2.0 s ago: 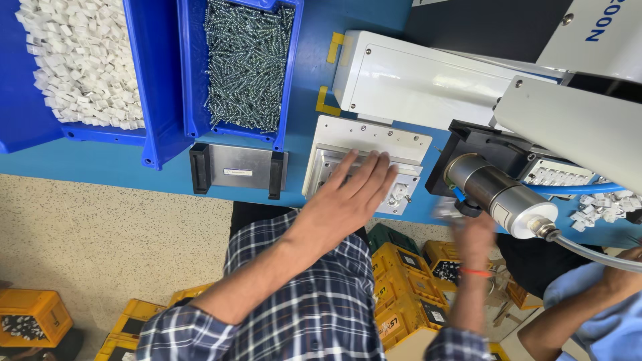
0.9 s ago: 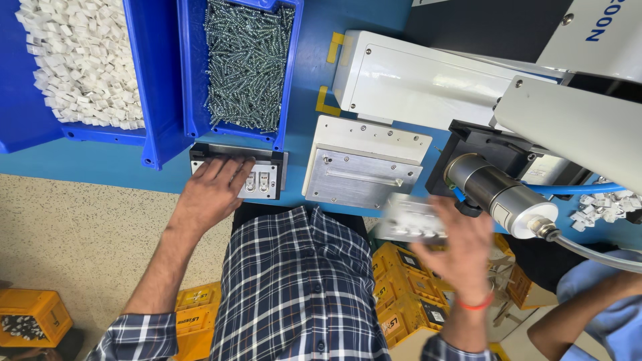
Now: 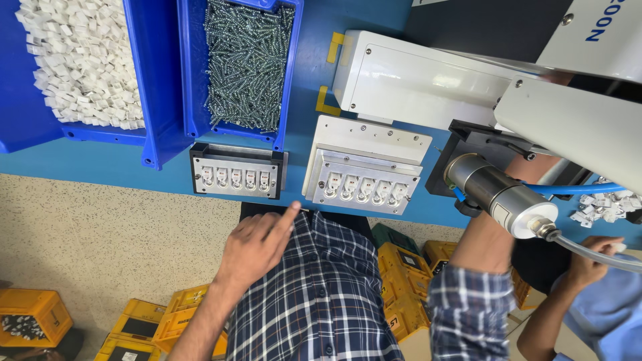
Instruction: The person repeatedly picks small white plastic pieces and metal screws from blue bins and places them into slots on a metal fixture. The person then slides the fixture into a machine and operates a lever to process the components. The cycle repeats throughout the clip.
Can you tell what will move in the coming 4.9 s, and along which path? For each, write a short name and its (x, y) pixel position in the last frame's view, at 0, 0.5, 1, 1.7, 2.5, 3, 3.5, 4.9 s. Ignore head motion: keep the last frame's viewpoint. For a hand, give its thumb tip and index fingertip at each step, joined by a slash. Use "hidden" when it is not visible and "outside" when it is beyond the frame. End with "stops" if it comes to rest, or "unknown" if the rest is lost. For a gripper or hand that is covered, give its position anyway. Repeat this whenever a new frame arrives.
handful of metal screws: hidden hidden hidden (231, 105) (196, 191) (200, 191) (200, 181) (182, 194)
left hand: (289, 230)/(292, 203) (263, 144)/(254, 117) (257, 83)/(256, 58) (237, 103)/(237, 67) (153, 170)/(203, 152) (167, 184)/(204, 166) (194, 188)/(210, 177) (175, 193)/(190, 196)
right hand: (502, 161)/(539, 150) (492, 148)/(506, 145) (434, 216)/(438, 207) (373, 239)/(376, 233) (190, 214)/(209, 190) (210, 196)/(212, 180) (209, 196)/(213, 179) (257, 197)/(262, 192)

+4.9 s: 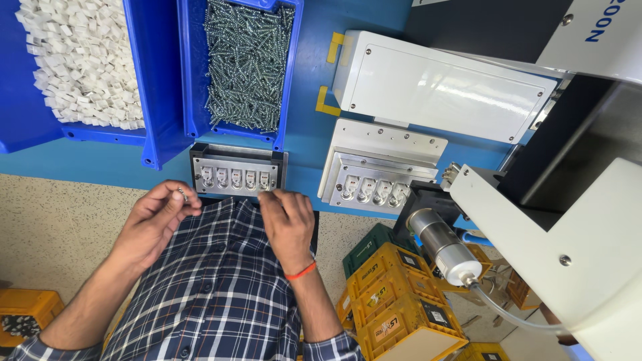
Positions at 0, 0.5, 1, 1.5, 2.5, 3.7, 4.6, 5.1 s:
handful of metal screws: (184, 197) (186, 211) (190, 220) (199, 214) (189, 204) (188, 205) (161, 202) (165, 211)
left hand: (176, 196)/(192, 198) (181, 213)/(198, 210) (190, 223)/(198, 218) (198, 219)/(206, 215) (196, 203)/(208, 199) (182, 205)/(192, 187) (170, 207)/(164, 198) (174, 214)/(177, 203)
right hand: (259, 199)/(264, 194) (263, 186)/(266, 182) (267, 186)/(268, 181) (267, 191)/(267, 184) (251, 187)/(249, 180) (206, 212)/(206, 199) (223, 192)/(221, 184) (187, 216)/(179, 205)

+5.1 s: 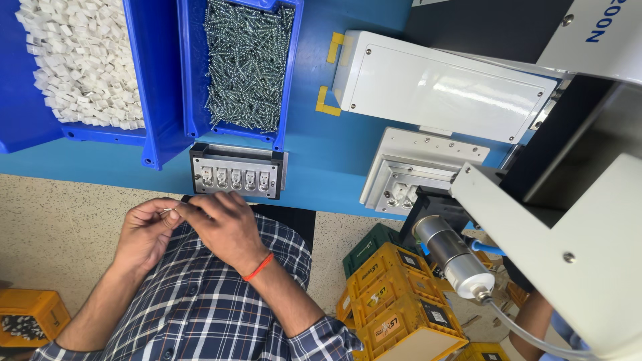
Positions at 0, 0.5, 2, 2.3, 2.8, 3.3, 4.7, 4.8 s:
handful of small white plastic pieces: hidden hidden (79, 84) (77, 83) (154, 223) (197, 212) stops
left hand: (175, 215)/(177, 203) (168, 199)/(176, 188) (46, 38)/(64, 50) (64, 61)/(71, 73) (153, 213)/(155, 219) (192, 199)/(210, 202) (197, 212)/(206, 202) (199, 212)/(207, 202)
right hand: (188, 217)/(179, 206) (191, 210)/(197, 205) (231, 223)/(238, 216) (226, 222)/(234, 212) (165, 246)/(162, 231) (243, 207)/(244, 202) (264, 182)/(264, 176) (263, 181)/(264, 174)

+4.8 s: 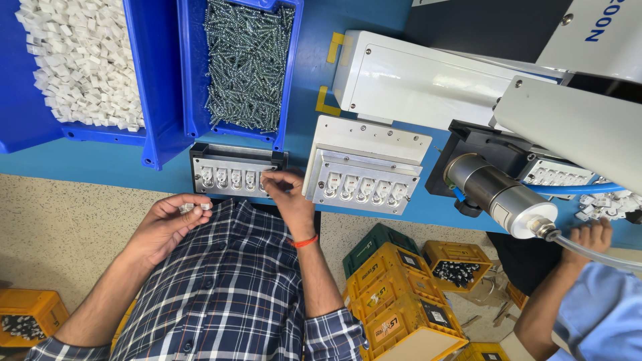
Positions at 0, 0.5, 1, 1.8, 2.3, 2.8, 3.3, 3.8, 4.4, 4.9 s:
handful of small white plastic pieces: (194, 208) (199, 207) (198, 212) (208, 205) (191, 208) (181, 206) (178, 207) (172, 204) (164, 199) (159, 203)
left hand: (198, 211)/(206, 202) (217, 213)/(224, 208) (198, 198)/(216, 196) (203, 206)/(213, 199) (191, 199)/(207, 192) (176, 203)/(193, 185) (172, 209)/(193, 181) (187, 219)/(193, 211) (165, 198)/(180, 176) (154, 207)/(174, 181)
right hand: (262, 181)/(263, 174) (220, 220)/(219, 211) (249, 182)/(249, 175) (208, 215)/(213, 200) (236, 181)/(234, 176) (236, 175)/(234, 174) (214, 189)/(217, 179) (197, 213)/(196, 208) (220, 180)/(219, 174) (219, 174)/(219, 177)

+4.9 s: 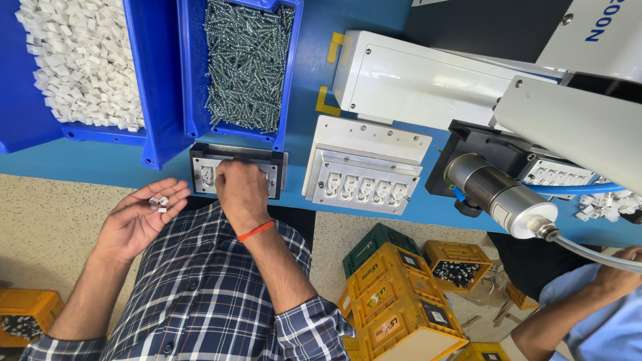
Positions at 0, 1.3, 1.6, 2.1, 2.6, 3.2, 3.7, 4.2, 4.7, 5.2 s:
white plastic switch housings: hidden hidden hidden hidden hidden (208, 180) (177, 183) (185, 183) (193, 183) (201, 182)
white plastic switch housing: hidden (250, 180) (250, 180) hidden hidden hidden hidden hidden (249, 185) (272, 203)
left hand: (154, 208)/(174, 182) (155, 205)/(180, 181) (157, 209)/(183, 185) (53, 136)/(18, 71) (147, 190)/(149, 182) (206, 184)/(204, 170) (195, 189)/(192, 180) (214, 171)/(229, 147) (239, 154)/(239, 150) (219, 189)/(222, 185)
right hand: (219, 175)/(219, 177) (165, 215)/(160, 208) (164, 210)/(167, 208) (209, 183)/(200, 174) (205, 177)/(203, 172) (219, 185)/(218, 173) (231, 179)/(220, 159) (237, 187)/(232, 175) (248, 198)/(255, 185) (268, 199)/(267, 198)

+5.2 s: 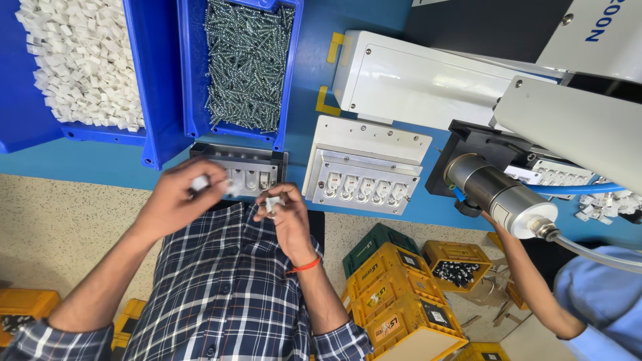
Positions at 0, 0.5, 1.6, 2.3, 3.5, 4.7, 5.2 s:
metal five-slot fixture plate: (239, 178) (239, 178) (239, 180) (430, 214) (463, 216) hidden hidden
metal five-slot fixture plate: (364, 188) (364, 188) (364, 188) (364, 188) (373, 190) (238, 189) (240, 180)
metal five-slot fixture plate: hidden hidden hidden hidden (472, 246) (362, 192) (368, 190)
white plastic switch housings: (201, 183) (157, 215) hidden hidden hidden hidden hidden
left hand: (219, 190)/(222, 186) (141, 210)/(153, 212) (234, 174)/(219, 152) (366, 229)/(381, 184) (376, 192)/(391, 170) (240, 210)/(252, 169) (243, 191)/(257, 159)
right hand: (268, 200)/(267, 199) (260, 191)/(264, 179) (228, 189)/(226, 166) (423, 227)/(436, 200) (462, 251)/(500, 227) (345, 222)/(356, 160) (529, 138)/(557, 129)

